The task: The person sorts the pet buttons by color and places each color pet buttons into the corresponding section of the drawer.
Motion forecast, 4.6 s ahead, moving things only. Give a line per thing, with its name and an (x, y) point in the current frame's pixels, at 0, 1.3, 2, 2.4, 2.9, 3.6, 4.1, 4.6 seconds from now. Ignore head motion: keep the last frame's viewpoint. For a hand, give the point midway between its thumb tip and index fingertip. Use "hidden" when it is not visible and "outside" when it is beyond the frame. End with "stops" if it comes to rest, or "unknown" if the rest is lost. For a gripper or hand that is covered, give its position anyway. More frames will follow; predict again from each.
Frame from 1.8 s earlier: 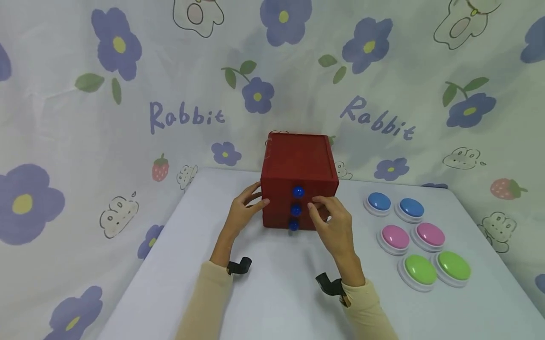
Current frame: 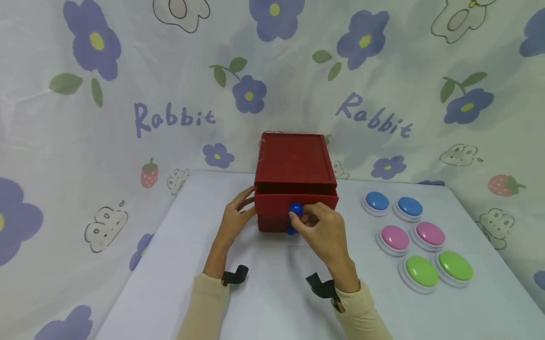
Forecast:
red drawer with blue knob: (295, 204) (297, 212) (296, 216) (296, 219) (296, 221) (296, 226) (296, 229) (296, 232)
right hand: (287, 218) (288, 230) (288, 234) (288, 237) (288, 241) (288, 247) (290, 253) (291, 256)

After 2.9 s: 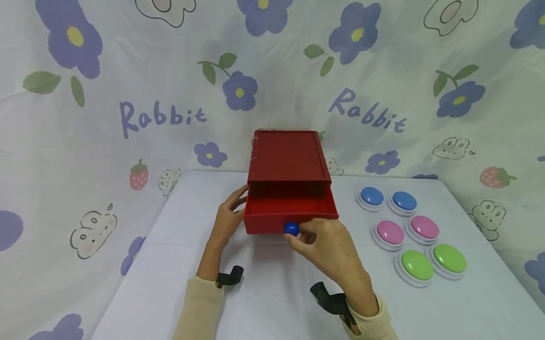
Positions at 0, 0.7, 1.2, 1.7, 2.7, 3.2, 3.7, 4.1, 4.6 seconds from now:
red drawer with blue knob: (291, 220) (291, 225) (291, 228) (291, 231) (292, 237) stops
right hand: (283, 241) (284, 247) (285, 253) (286, 256) (286, 262) (304, 264) (380, 236) (400, 258) (411, 267)

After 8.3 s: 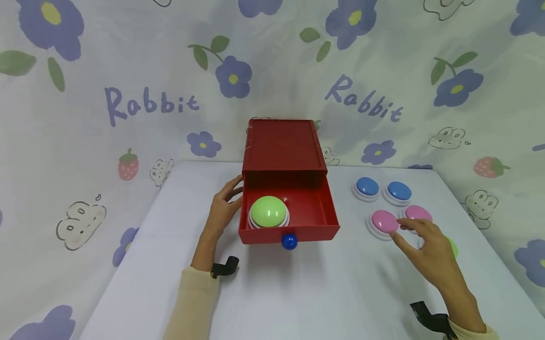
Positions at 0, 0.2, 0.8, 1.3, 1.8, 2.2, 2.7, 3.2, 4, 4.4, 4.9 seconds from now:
green pet button: (450, 247) (450, 247) (450, 247) (450, 247) (441, 247) (440, 247) (434, 234) (412, 219) (376, 201) (353, 197) (323, 192)
right hand: (387, 230) (400, 233) (420, 238) (430, 244) (440, 256) (440, 253) (434, 239) (413, 228) (376, 212) (353, 207) (322, 202)

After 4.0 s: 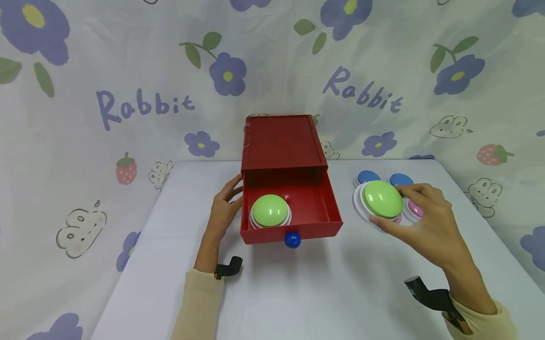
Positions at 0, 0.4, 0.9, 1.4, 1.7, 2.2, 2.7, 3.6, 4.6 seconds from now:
red drawer with blue knob: (291, 229) (291, 229) (291, 229) (291, 229) (291, 229) (291, 229) (291, 230) (290, 216) (290, 210)
green pet button: (380, 200) (358, 197) (326, 193) (309, 196) (303, 205) (301, 198) stops
right hand: (379, 206) (356, 203) (324, 199) (309, 198) (316, 200) (308, 243) (284, 251) (283, 235) (282, 230)

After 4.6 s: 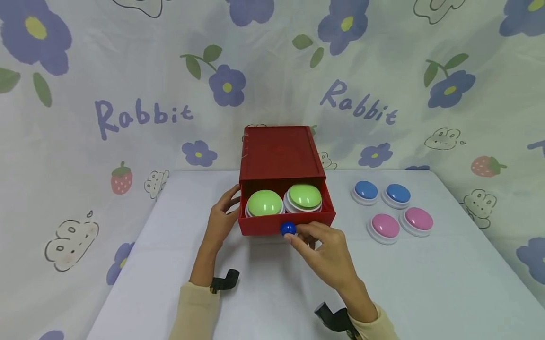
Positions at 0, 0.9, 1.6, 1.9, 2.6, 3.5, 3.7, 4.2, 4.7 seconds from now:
red drawer with blue knob: (288, 220) (286, 207) (283, 195) (283, 191) stops
red drawer with blue knob: hidden (282, 208) (282, 208) (282, 208) (282, 208) (281, 210) (281, 213) (283, 221) (285, 227)
right hand: (281, 240) (279, 223) (277, 209) (277, 203) (277, 207) (272, 221) (273, 225) (274, 237) (275, 245)

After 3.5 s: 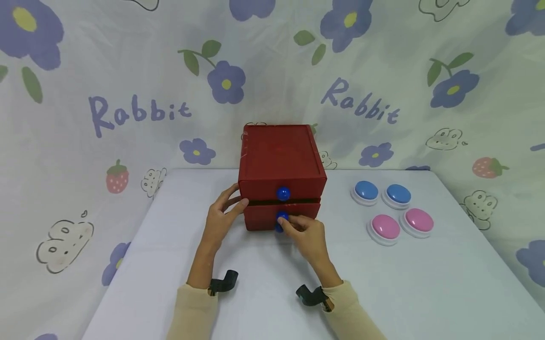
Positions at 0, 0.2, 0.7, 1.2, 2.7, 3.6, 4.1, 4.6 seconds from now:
red drawer with blue knob: (282, 212) (282, 216) (284, 223) (285, 230) (285, 250) (285, 256) stops
right hand: (272, 222) (273, 226) (274, 238) (274, 247) (276, 269) (283, 280) (338, 241) (372, 223)

